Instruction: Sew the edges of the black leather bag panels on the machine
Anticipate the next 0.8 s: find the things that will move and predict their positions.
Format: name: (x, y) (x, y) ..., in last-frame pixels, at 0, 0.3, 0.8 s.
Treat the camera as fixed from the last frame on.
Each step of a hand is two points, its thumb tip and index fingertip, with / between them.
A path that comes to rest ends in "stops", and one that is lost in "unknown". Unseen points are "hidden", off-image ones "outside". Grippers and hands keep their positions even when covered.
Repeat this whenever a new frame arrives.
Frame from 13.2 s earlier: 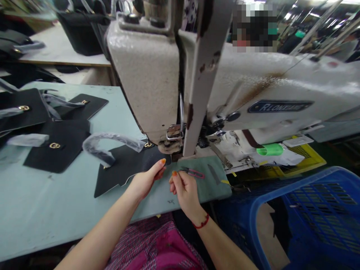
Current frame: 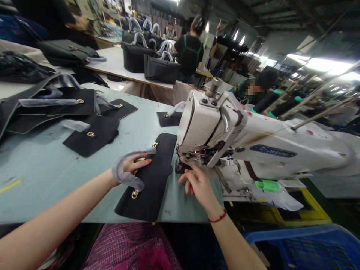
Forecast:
left hand: (147, 160)/(144, 154) (133, 177)/(134, 175) (183, 172)/(184, 165)
right hand: (185, 171)/(181, 169) (187, 169)/(188, 182) (193, 165)/(190, 169)

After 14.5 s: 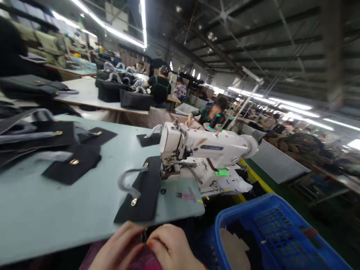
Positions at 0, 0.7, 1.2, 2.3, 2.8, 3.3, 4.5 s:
silver bobbin with black thread: hidden (145, 228) (153, 222) (164, 190) (163, 194) (163, 216) (155, 225)
small dark bobbin case: (163, 191) (163, 191) (163, 191) (163, 193) (163, 194) (169, 209) (161, 217)
left hand: (146, 247)/(145, 234) (142, 230)/(144, 221) (151, 229)/(154, 220) unknown
right hand: (148, 245)/(144, 248) (147, 259)/outside (158, 223)/(157, 228) (164, 192)/(165, 191) (164, 199)/(165, 194) (172, 216)/(168, 215) (159, 209)/(159, 215)

